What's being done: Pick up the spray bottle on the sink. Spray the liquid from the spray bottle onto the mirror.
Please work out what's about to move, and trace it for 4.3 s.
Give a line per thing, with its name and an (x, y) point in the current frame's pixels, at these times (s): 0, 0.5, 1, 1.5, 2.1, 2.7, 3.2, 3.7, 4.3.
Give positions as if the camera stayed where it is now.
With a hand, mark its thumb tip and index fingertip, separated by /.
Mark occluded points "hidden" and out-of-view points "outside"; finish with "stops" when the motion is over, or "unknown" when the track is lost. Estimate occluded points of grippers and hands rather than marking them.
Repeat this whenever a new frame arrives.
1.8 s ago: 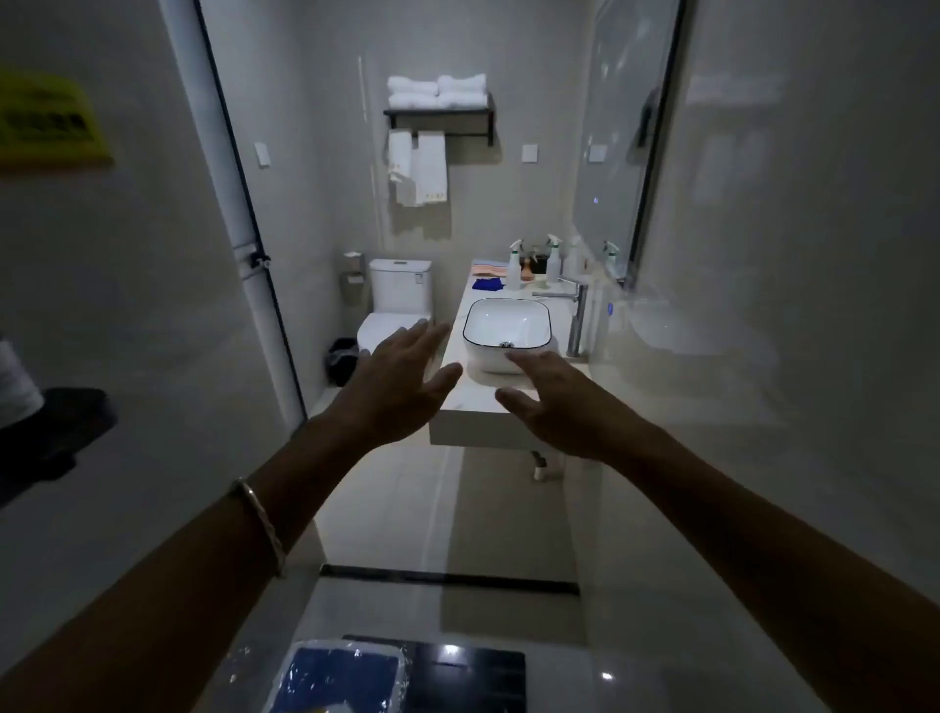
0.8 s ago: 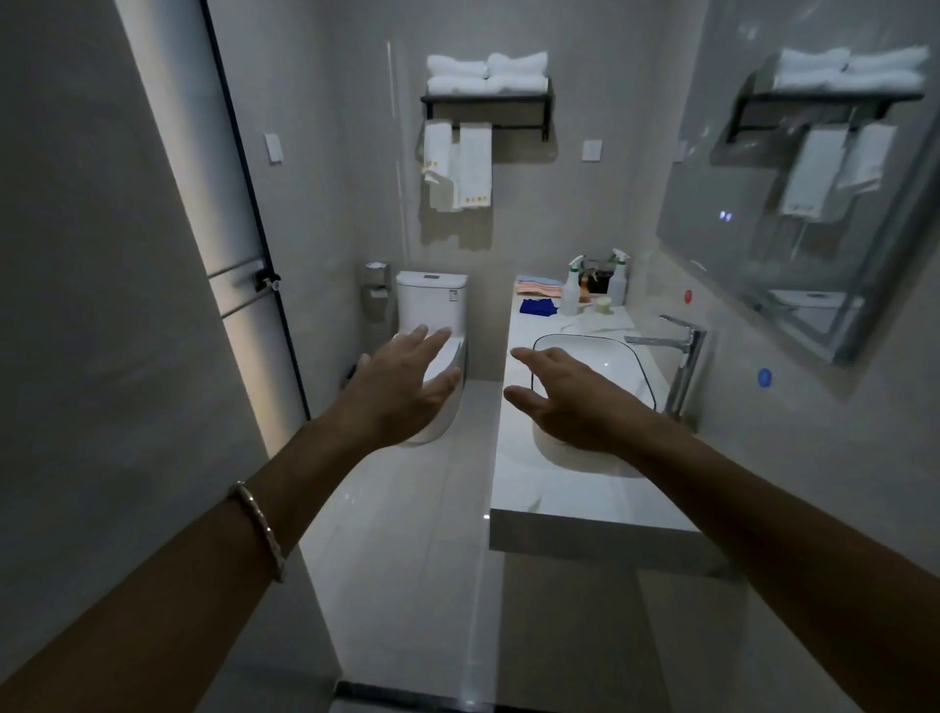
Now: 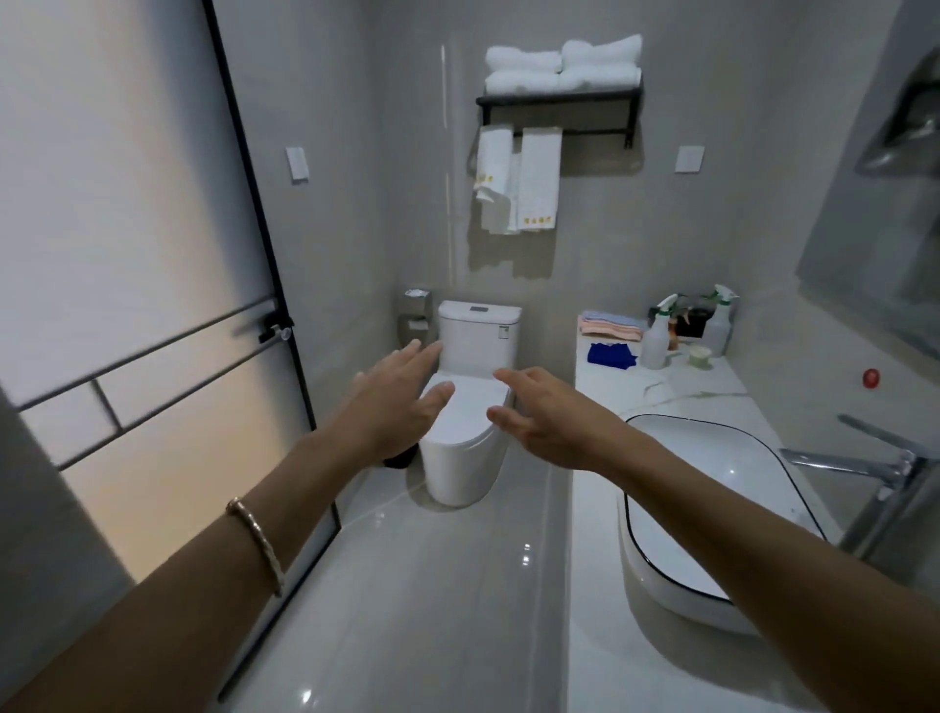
white spray bottle with green nozzle: (656, 338) (656, 338) (656, 338) (656, 338) (656, 338) (656, 338) (656, 338) (660, 333) (687, 284)
left hand: (448, 380)/(439, 333) (486, 285)/(487, 260) (520, 271)/(520, 251) (524, 258)/(523, 243) (565, 247)/(573, 233) (625, 266)/(635, 256) (639, 288)/(649, 277) (636, 301)/(643, 293) (683, 279)/(698, 269)
right hand: (487, 405)/(490, 364) (498, 313)/(510, 291) (539, 284)/(548, 269) (539, 273)/(548, 260) (578, 262)/(591, 253) (642, 277)/(658, 273) (657, 300)/(675, 298) (652, 311)/(668, 315) (688, 251)/(694, 255)

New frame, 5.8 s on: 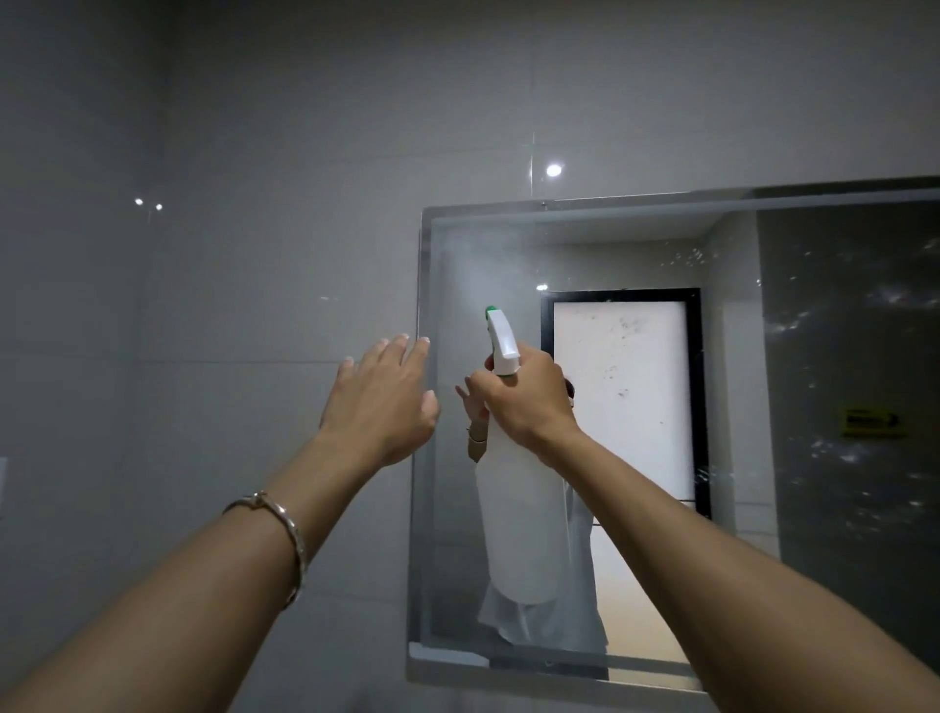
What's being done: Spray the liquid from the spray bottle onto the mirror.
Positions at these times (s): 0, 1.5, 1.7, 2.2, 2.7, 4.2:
white spray bottle with green nozzle: (520, 482) (739, 518) (769, 529) (867, 536) outside outside
left hand: (433, 384)/(422, 325) (599, 380)/(587, 336) (612, 380)/(600, 336) (689, 374)/(665, 328) (823, 378)/(790, 329) outside
right hand: (474, 374)/(484, 383) (695, 380)/(700, 395) (726, 393)/(733, 401) (823, 397)/(828, 405) outside outside

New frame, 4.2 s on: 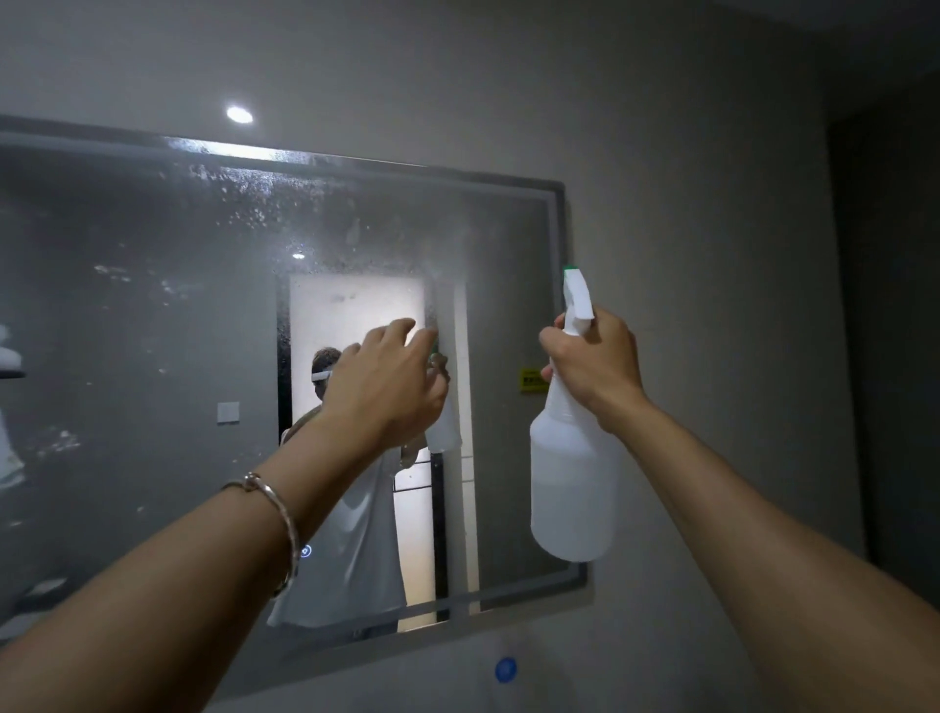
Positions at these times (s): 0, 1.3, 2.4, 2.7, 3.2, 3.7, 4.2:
white spray bottle with green nozzle: (573, 441) (546, 553) (219, 599) (81, 620) outside outside outside
left hand: (438, 360)/(432, 321) (411, 443)/(409, 406) (57, 466)/(79, 421) outside outside outside outside
right hand: (547, 331)/(554, 328) (516, 427)/(517, 424) (185, 463)/(183, 474) (52, 468)/(59, 472) outside outside outside

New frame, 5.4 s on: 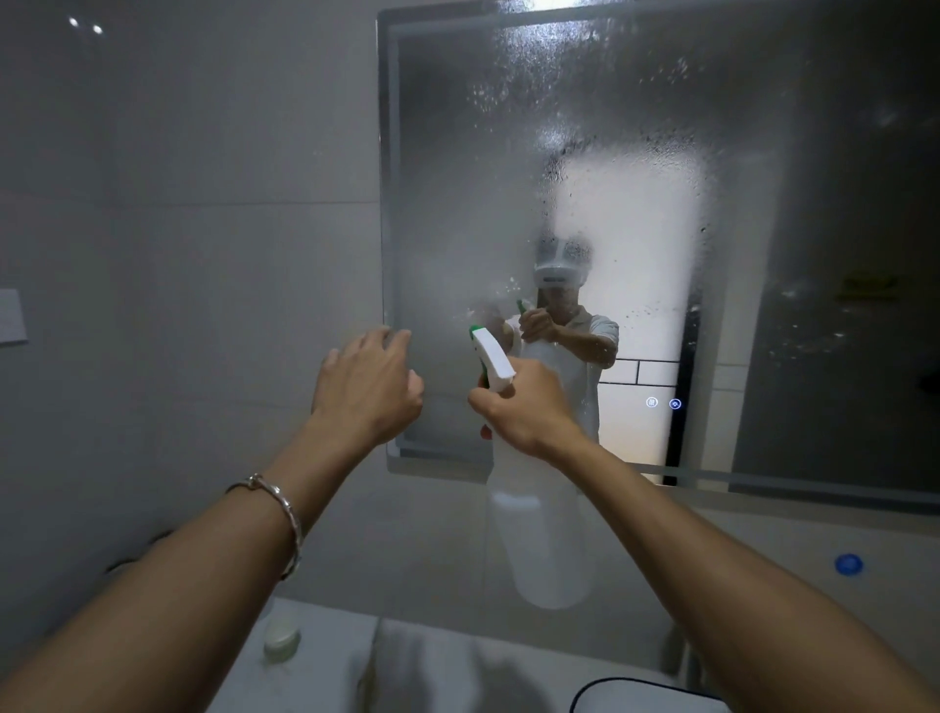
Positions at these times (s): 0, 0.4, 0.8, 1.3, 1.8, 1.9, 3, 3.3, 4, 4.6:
white spray bottle with green nozzle: (532, 488) (584, 512) (666, 516) (803, 542) outside outside outside outside outside outside
left hand: (411, 368)/(402, 330) (459, 381)/(450, 342) (529, 384)/(521, 339) (646, 393)/(634, 350) (804, 420)/(787, 374) (852, 425)/(834, 376) outside outside outside (717, 506)/(698, 467)
right hand: (478, 392)/(484, 402) (535, 404)/(539, 414) (626, 408)/(626, 412) (754, 422)/(763, 434) outside outside outside outside outside (846, 592)/(853, 597)

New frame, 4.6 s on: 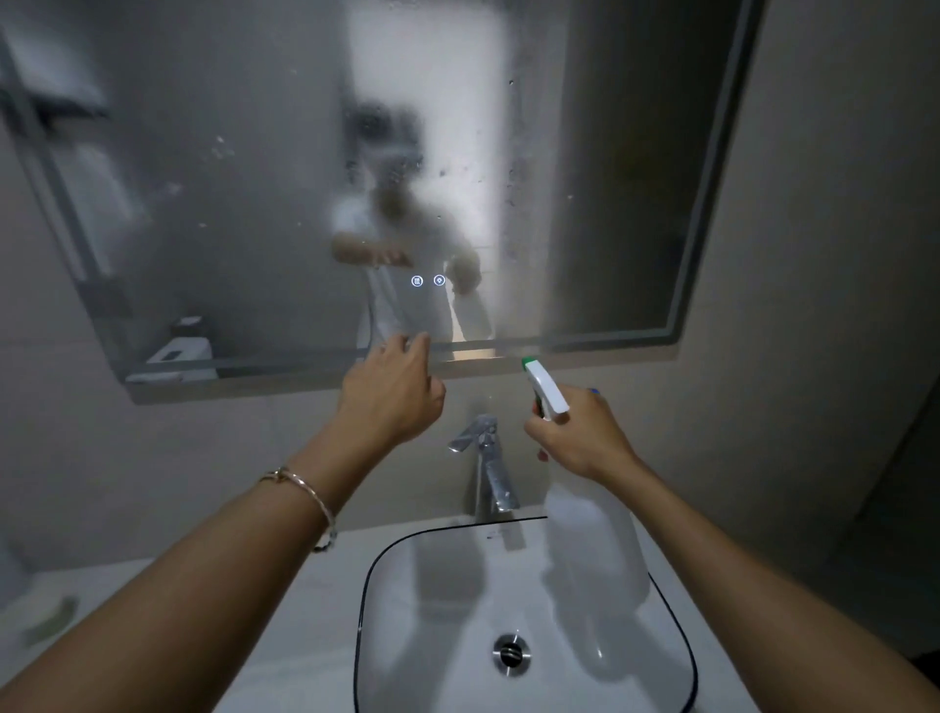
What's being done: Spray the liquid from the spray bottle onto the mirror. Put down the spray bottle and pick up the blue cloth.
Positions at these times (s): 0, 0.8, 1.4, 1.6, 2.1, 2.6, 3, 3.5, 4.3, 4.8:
white spray bottle with green nozzle: (585, 507) (380, 509) (261, 530) (216, 533) (157, 539) (193, 414) (322, 375) (320, 452) outside outside
left hand: (431, 370)/(422, 336) (244, 414)/(234, 376) (99, 426)/(93, 389) (52, 442)/(47, 408) outside (58, 377)/(60, 362) (236, 315)/(231, 271) (293, 408)/(280, 356) outside outside
right hand: (533, 421)/(538, 424) (327, 422)/(338, 423) (194, 443)/(212, 452) (150, 450)/(168, 451) (87, 460)/(107, 458) (127, 328)/(153, 329) (293, 297)/(301, 303) (277, 384)/(280, 370) outside outside

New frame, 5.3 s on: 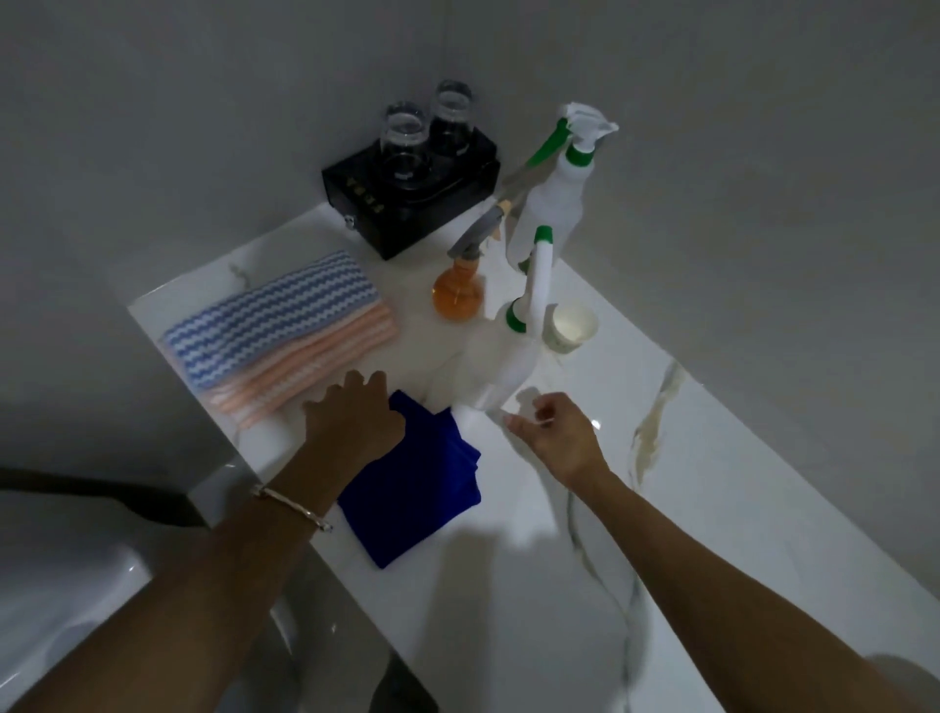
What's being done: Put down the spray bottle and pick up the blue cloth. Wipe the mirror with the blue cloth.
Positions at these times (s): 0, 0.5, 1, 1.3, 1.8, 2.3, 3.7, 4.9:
dark blue cloth: (413, 479) (406, 475) (446, 497) (582, 534) outside outside outside outside
left hand: (387, 410)/(377, 376) (364, 468)/(340, 444) (419, 488)/(413, 488) (580, 512)/(580, 510) outside outside outside outside
right hand: (500, 409)/(529, 402) (446, 465)/(465, 456) (475, 501)/(479, 485) (616, 556)/(622, 551) outside outside outside outside

